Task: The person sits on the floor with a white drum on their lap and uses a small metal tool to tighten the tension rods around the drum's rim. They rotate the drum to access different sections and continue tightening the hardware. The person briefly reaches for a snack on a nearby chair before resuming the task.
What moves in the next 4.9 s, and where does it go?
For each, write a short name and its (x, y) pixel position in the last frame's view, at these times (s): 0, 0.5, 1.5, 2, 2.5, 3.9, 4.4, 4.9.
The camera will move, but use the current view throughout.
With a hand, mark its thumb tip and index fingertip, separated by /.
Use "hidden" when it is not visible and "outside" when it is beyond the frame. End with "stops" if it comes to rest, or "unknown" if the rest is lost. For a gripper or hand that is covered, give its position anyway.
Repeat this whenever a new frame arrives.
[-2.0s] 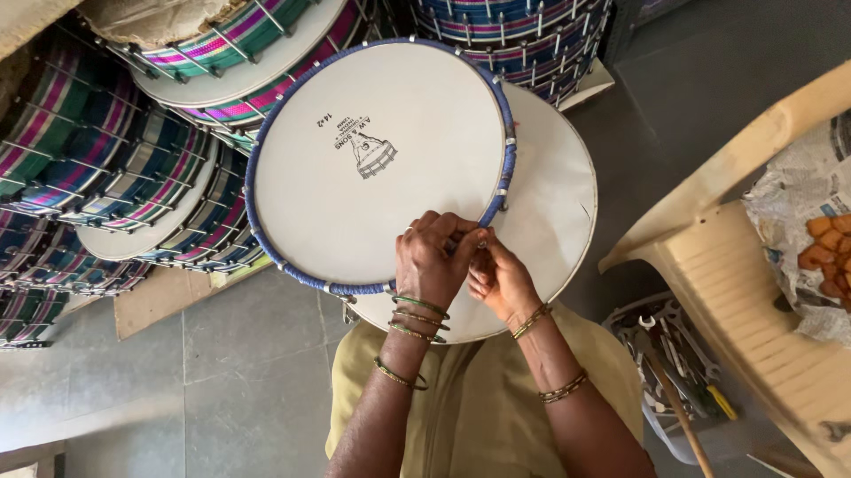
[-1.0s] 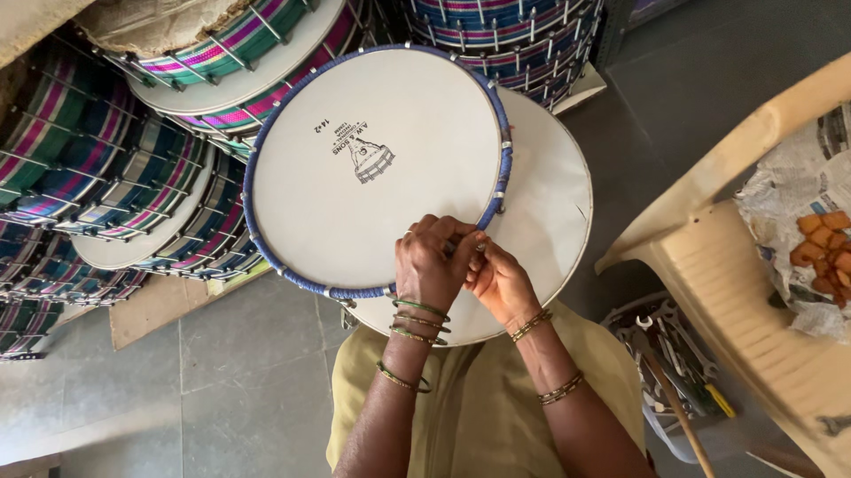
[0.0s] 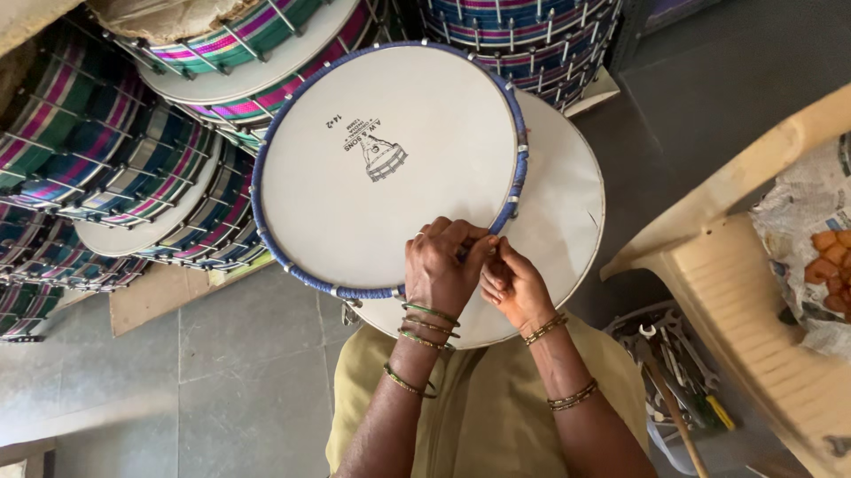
left hand: (494, 240)/(481, 239) (498, 239)/(485, 235) (492, 242)/(481, 240) (454, 271)/(432, 258) (487, 241)/(467, 242) (482, 247)/(466, 249) stops
right hand: (508, 242)/(493, 255) (504, 241)/(491, 256) (497, 250)/(480, 259) (530, 250)/(515, 257) (499, 261)/(481, 261) (484, 256)/(479, 260) stops

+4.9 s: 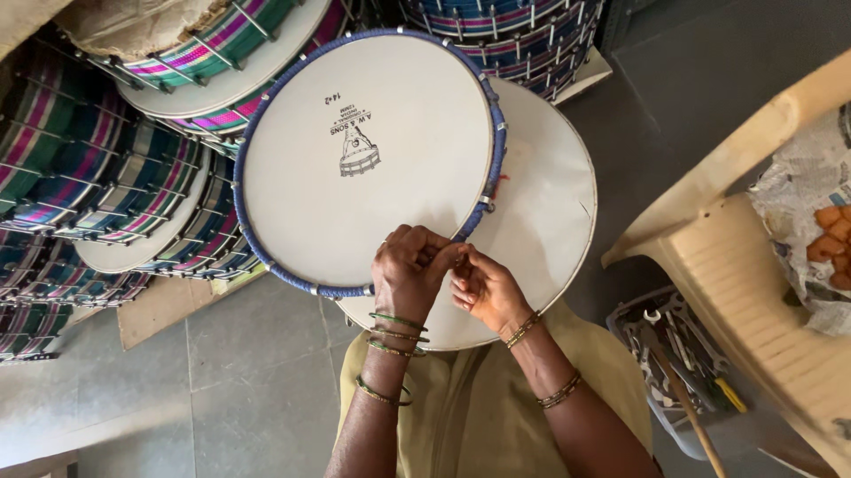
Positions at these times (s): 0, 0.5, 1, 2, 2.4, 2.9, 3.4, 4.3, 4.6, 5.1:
white drum with blue rim: (370, 162) (369, 163) (371, 163) (379, 159) (355, 184) (333, 191) (355, 175) (357, 172) (331, 185) (334, 184)
left hand: (461, 246)/(446, 248) (460, 247)/(444, 253) (461, 248)/(447, 251) (477, 206)/(478, 185) (389, 291)/(399, 268) (389, 295)/(380, 291) (396, 297)/(388, 289) (402, 297)/(393, 285) stops
right hand: (475, 251)/(465, 262) (474, 252)/(464, 260) (471, 253)/(466, 266) (535, 233)/(511, 239) (475, 259)/(449, 268) (436, 285)/(420, 286) (444, 279)/(436, 282) (448, 274)/(442, 283) (431, 296)/(430, 301) (441, 289)/(468, 300)

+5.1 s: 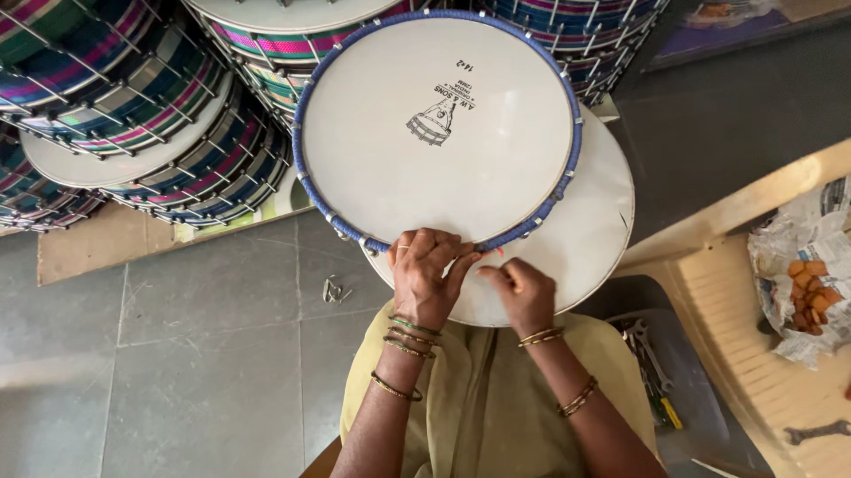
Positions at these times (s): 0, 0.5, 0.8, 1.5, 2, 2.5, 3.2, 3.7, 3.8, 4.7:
left hand: (477, 257)/(467, 248) (476, 255)/(468, 244) (474, 254)/(465, 246) (474, 258)/(468, 246) (475, 258)/(470, 245) (476, 258)/(471, 244) (475, 259)/(471, 247) (474, 259)/(466, 247) (473, 255)/(466, 247) (533, 216)/(522, 208)
right hand: (484, 268)/(509, 283) (467, 275)/(491, 285) (502, 244)/(520, 267) (488, 257)/(476, 265) (486, 258)/(479, 267) (481, 261)/(476, 266) (482, 261)/(477, 273) (483, 259)/(474, 268) (495, 257)/(484, 264) (514, 231)/(504, 234)

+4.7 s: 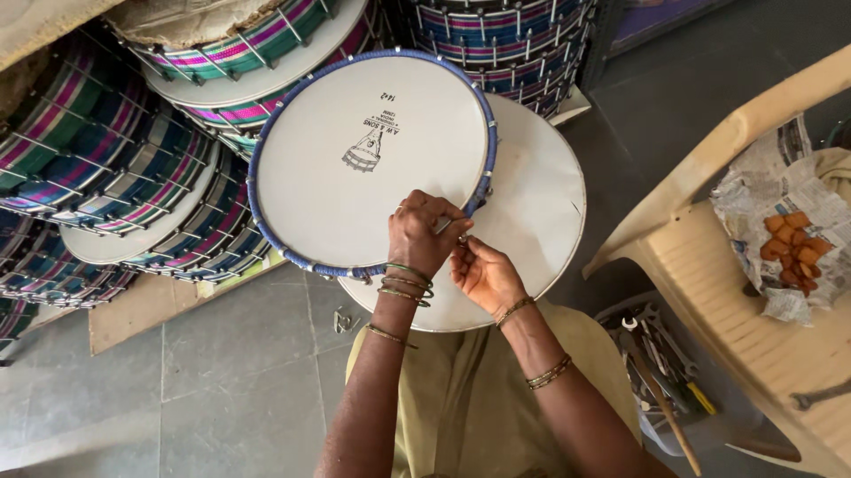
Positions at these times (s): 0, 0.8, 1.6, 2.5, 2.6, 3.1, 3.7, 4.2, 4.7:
left hand: (469, 223)/(457, 218) (469, 228)/(458, 220) (467, 229)/(456, 222) (465, 229)/(454, 222) (463, 227)/(453, 220) (468, 231)/(456, 224) (468, 232)/(458, 225) (470, 231)/(458, 225) (457, 236)/(463, 177)
right hand: (474, 238)/(464, 243) (484, 239)/(470, 255) (493, 226)/(524, 204) (466, 245)/(471, 237) (477, 243)/(472, 239) (484, 237)/(471, 257) (476, 241)/(472, 253) (491, 237)/(477, 260) (509, 241)/(503, 259)

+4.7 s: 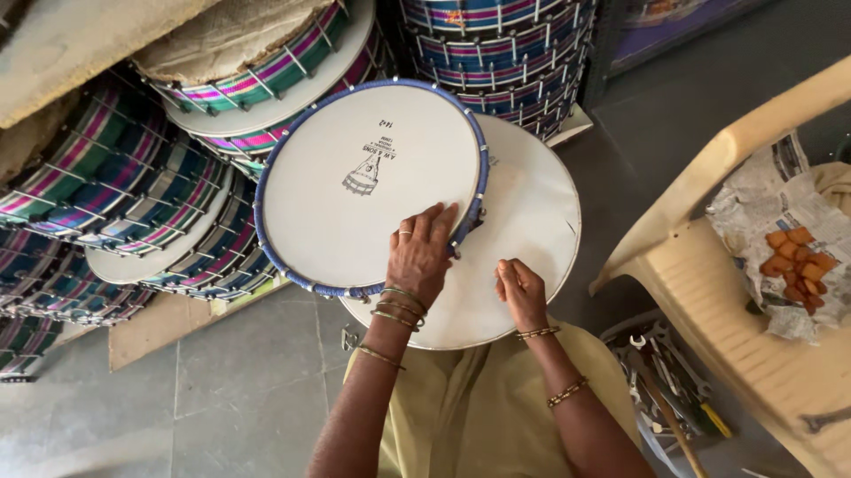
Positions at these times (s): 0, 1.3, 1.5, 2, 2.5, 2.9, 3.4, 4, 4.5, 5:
white drum with blue rim: (371, 187) (335, 216) (339, 214) (354, 210) (355, 208) (357, 208) (338, 210) (339, 208) (341, 209) (353, 207)
left hand: (448, 260)/(452, 203) (391, 310)/(381, 288) (415, 295)/(406, 288) (418, 294)/(409, 291) (418, 295)/(409, 290) (414, 297)/(408, 290) (416, 293)/(406, 284) stops
right hand: (501, 263)/(496, 280) (490, 260)/(481, 277) (455, 288)/(444, 305) (443, 291)/(436, 310) (451, 298)/(442, 301) (457, 302)/(450, 311) (459, 284)/(481, 286) (434, 312)/(457, 300) (432, 314)/(452, 303) (456, 296)/(446, 303)

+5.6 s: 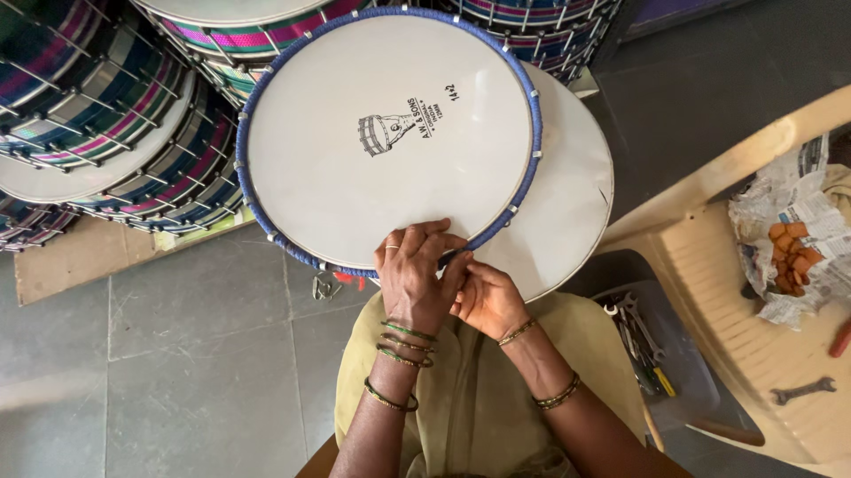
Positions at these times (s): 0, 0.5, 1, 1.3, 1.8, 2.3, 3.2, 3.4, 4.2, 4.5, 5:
left hand: (468, 256)/(460, 243) (467, 256)/(459, 244) (467, 258)/(459, 245) (466, 257)/(460, 245) (466, 258)/(460, 245) (466, 256)/(459, 244) (497, 224)/(486, 214) (512, 211)/(499, 199) stops
right hand: (475, 263)/(461, 270) (472, 259)/(469, 270) (470, 256)/(469, 273) (471, 258)/(469, 270) (471, 258)/(470, 275) (474, 259)/(468, 277) (519, 240)/(510, 239) (502, 243)/(503, 235) (500, 230)/(489, 231) (515, 212)/(498, 246) (504, 226)/(498, 231)

